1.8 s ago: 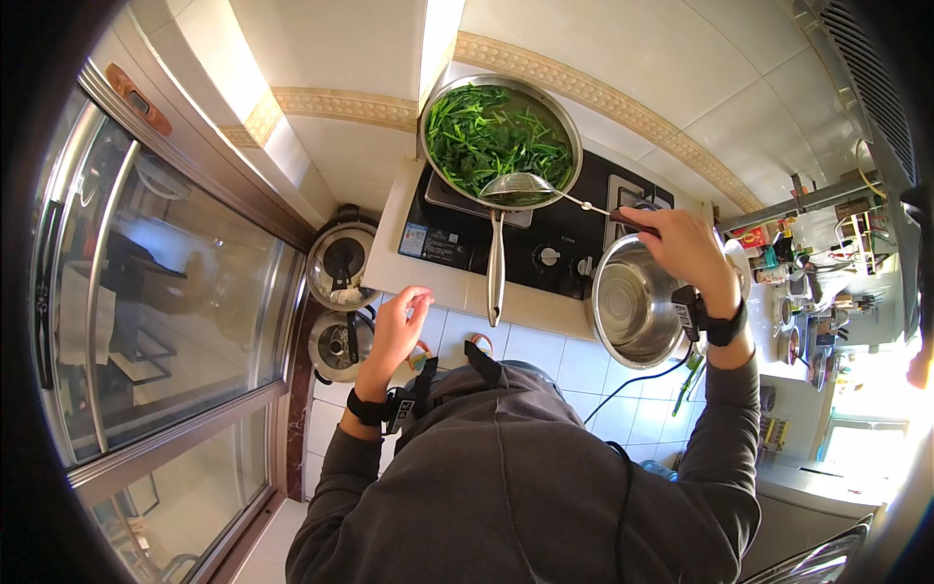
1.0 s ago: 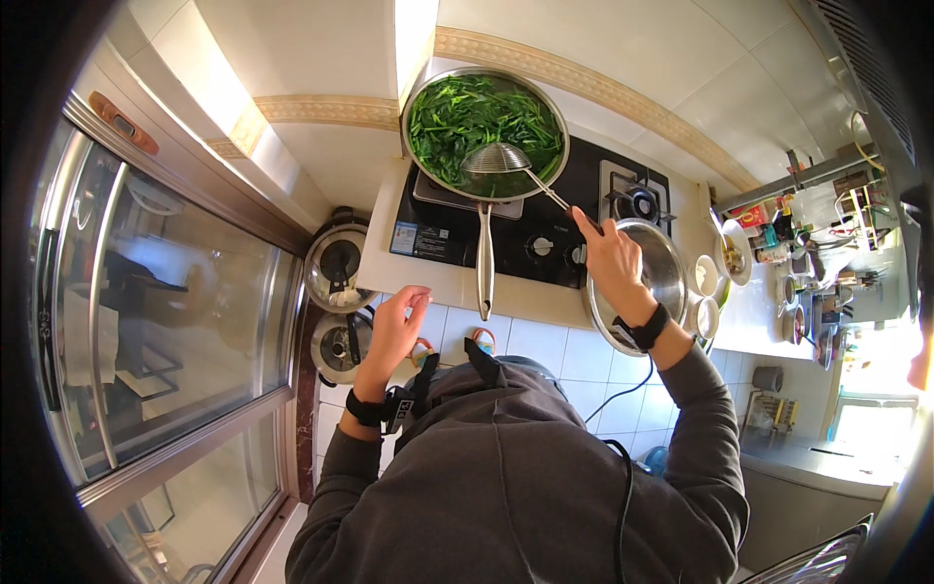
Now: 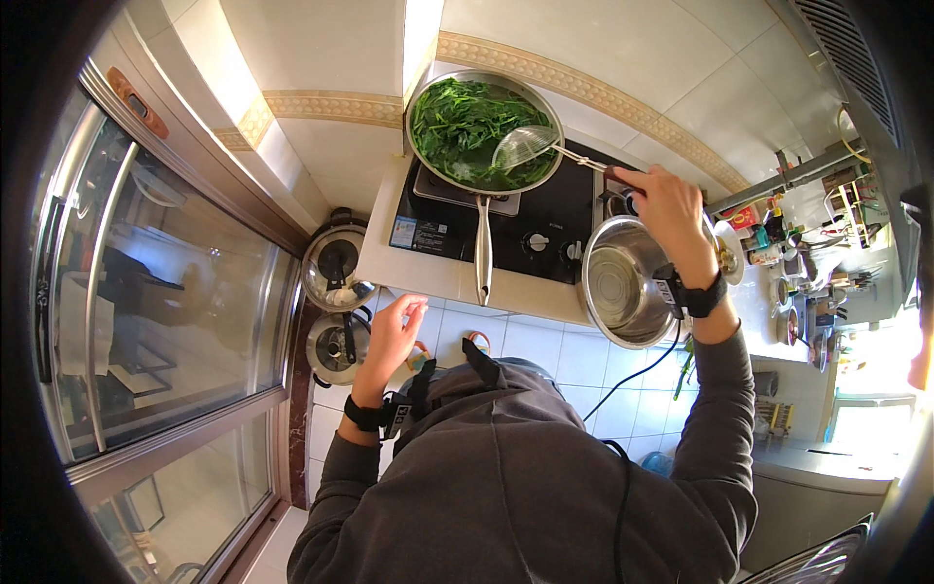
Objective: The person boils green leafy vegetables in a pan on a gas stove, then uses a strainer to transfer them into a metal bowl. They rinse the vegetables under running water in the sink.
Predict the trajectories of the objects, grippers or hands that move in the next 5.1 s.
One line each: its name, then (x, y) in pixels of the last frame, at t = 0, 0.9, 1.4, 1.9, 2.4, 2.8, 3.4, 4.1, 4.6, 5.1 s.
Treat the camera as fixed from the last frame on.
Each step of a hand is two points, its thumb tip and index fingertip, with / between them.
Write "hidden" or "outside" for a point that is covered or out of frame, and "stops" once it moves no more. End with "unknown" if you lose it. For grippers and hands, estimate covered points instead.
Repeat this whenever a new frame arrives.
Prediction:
wire strainer with dark red handle: (540, 145) (541, 143) (547, 137) (525, 116) (540, 130) (470, 91) (479, 128) (491, 93) (472, 100) (501, 90)
left hand: (421, 307)/(422, 303) (423, 307)/(422, 300) (432, 303)/(430, 295) (430, 307)/(428, 299) (430, 307)/(428, 299) (413, 313)/(412, 306) (413, 310)/(411, 303) (410, 313)/(407, 306) stops
right hand: (637, 191)/(619, 171) (610, 197)/(599, 174) (616, 211)/(613, 184) (595, 185)/(590, 159) (631, 204)/(622, 176) (549, 156)/(538, 131) (555, 185)/(538, 165) (560, 166)/(557, 140) (533, 165)/(526, 140) (542, 152)/(543, 131)

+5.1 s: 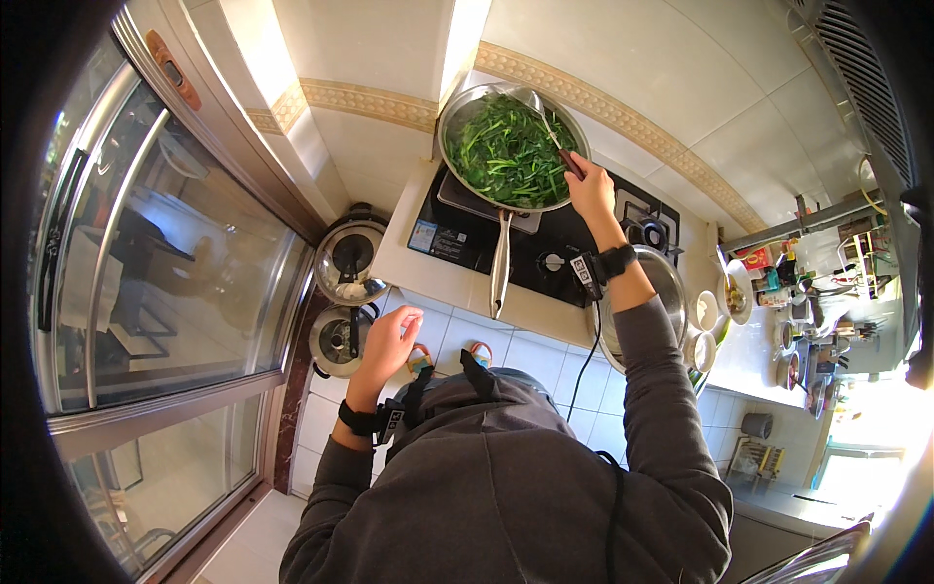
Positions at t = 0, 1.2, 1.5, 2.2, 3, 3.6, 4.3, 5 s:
wire strainer with dark red handle: (536, 107) (517, 151) (554, 167) (528, 166) (535, 141) (542, 155) (528, 172) (546, 157)
right hand: (568, 172)/(572, 152) (612, 215)/(593, 195) (647, 242)/(636, 213) (601, 235)/(596, 211) (616, 230)/(615, 204) (619, 235)/(617, 212) (590, 260)/(590, 235) (588, 243)/(590, 218)

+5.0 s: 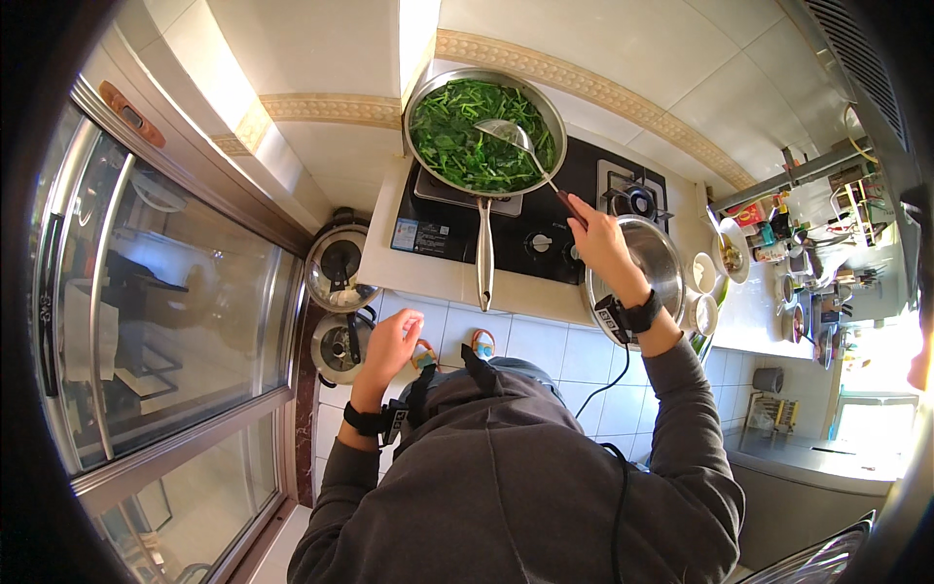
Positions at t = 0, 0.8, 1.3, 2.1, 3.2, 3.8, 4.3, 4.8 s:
left hand: (422, 323)/(419, 317) (425, 328)/(424, 323) (377, 275)/(369, 279) (422, 323)/(434, 328) (450, 372)/(453, 366) (499, 366)/(499, 358) (447, 394)/(443, 384) (470, 378)/(464, 367)
right hand: (572, 221)/(571, 195) (596, 250)/(621, 211) (837, 309)/(860, 308) (838, 266)/(852, 261) (793, 382)/(802, 403) (863, 214)/(865, 207) unknown

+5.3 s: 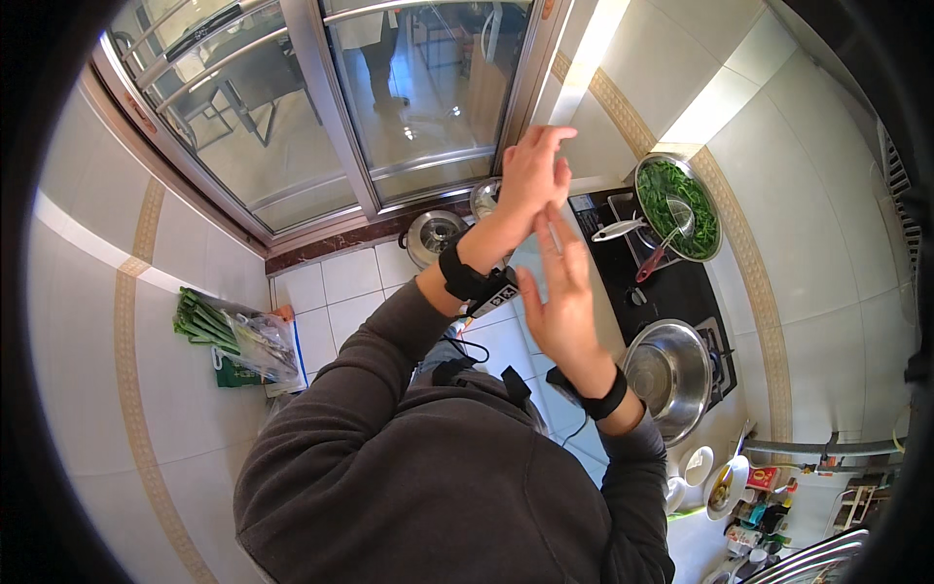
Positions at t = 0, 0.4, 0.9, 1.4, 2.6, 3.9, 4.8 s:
left hand: (563, 166)/(574, 138) (559, 170)/(570, 144) (569, 198)/(579, 177) (573, 209)/(582, 190) (568, 216)/(576, 200) (565, 216)/(570, 200) (572, 228)/(580, 212)
right hand: (530, 270)/(546, 219) (504, 276)/(514, 237) (537, 266)/(573, 226) (532, 275)/(556, 239) (535, 280)/(548, 254) (545, 279)/(558, 244) (540, 288)/(557, 255)

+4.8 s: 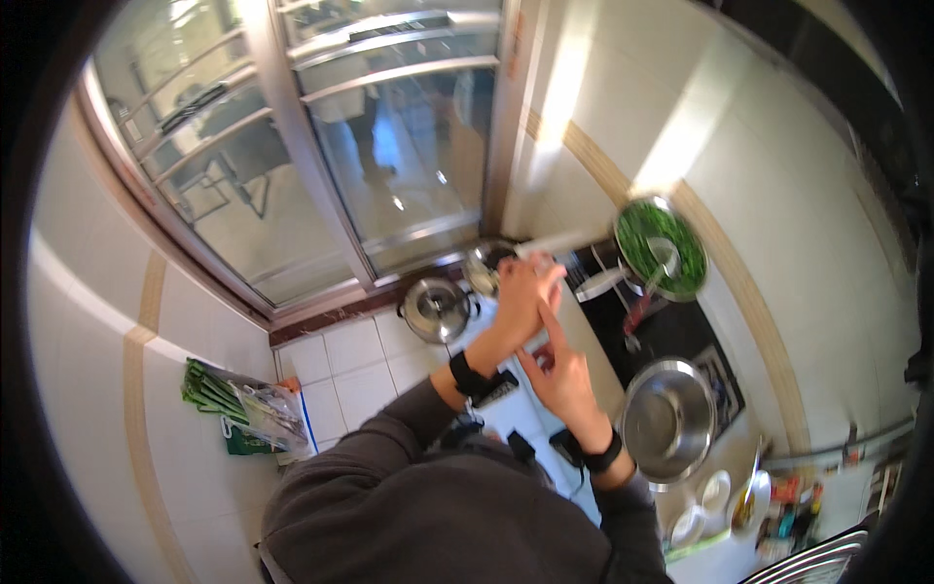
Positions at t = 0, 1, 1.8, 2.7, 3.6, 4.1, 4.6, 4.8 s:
left hand: (554, 290)/(560, 274) (570, 317)/(576, 304) (576, 330)/(577, 322) (495, 223)/(495, 220) (470, 137)/(473, 133) (703, 473)/(739, 476) (614, 431)/(646, 434) (562, 317)/(581, 307)

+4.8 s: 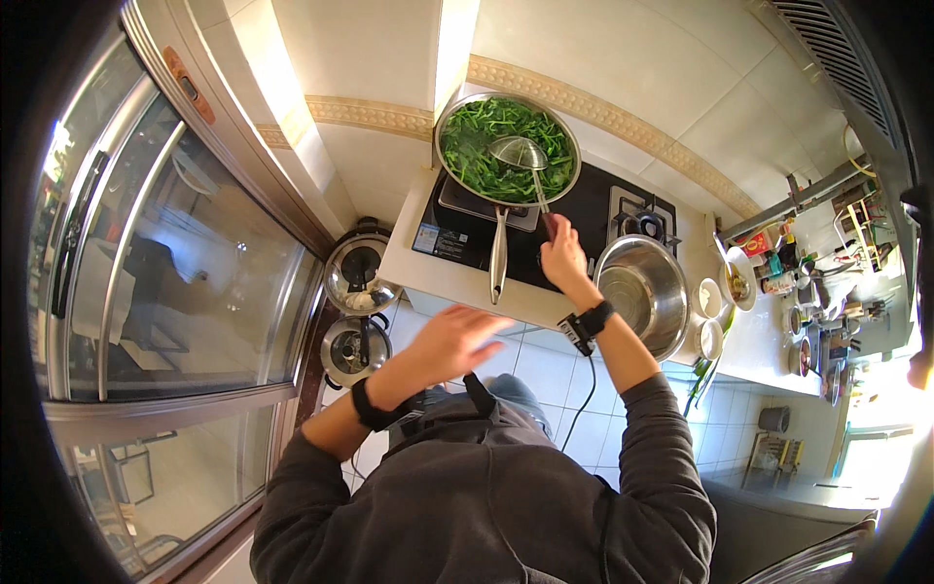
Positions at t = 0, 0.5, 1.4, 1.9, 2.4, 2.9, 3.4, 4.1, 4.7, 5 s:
wire strainer with dark red handle: (527, 161) (503, 135) (537, 162) (549, 145) (546, 139) (520, 148) (504, 159) (526, 157) (506, 151) (506, 151)
left hand: (502, 350)/(511, 326) (413, 329)/(415, 314) (443, 318)/(445, 305) (443, 322)/(444, 308) (443, 321)/(443, 308) (446, 324)/(448, 312) (441, 335)/(444, 323) (494, 363)/(491, 356) (551, 247)/(538, 258) (534, 242)/(530, 247)
right hand: (547, 243)/(560, 212) (550, 200)/(549, 179) (603, 214)/(594, 205) (607, 205)/(605, 192) (592, 201)/(594, 188) (572, 228)/(574, 207) (566, 235)/(567, 216) (552, 258)/(573, 227) (673, 383)/(673, 376) (676, 392)/(676, 385)

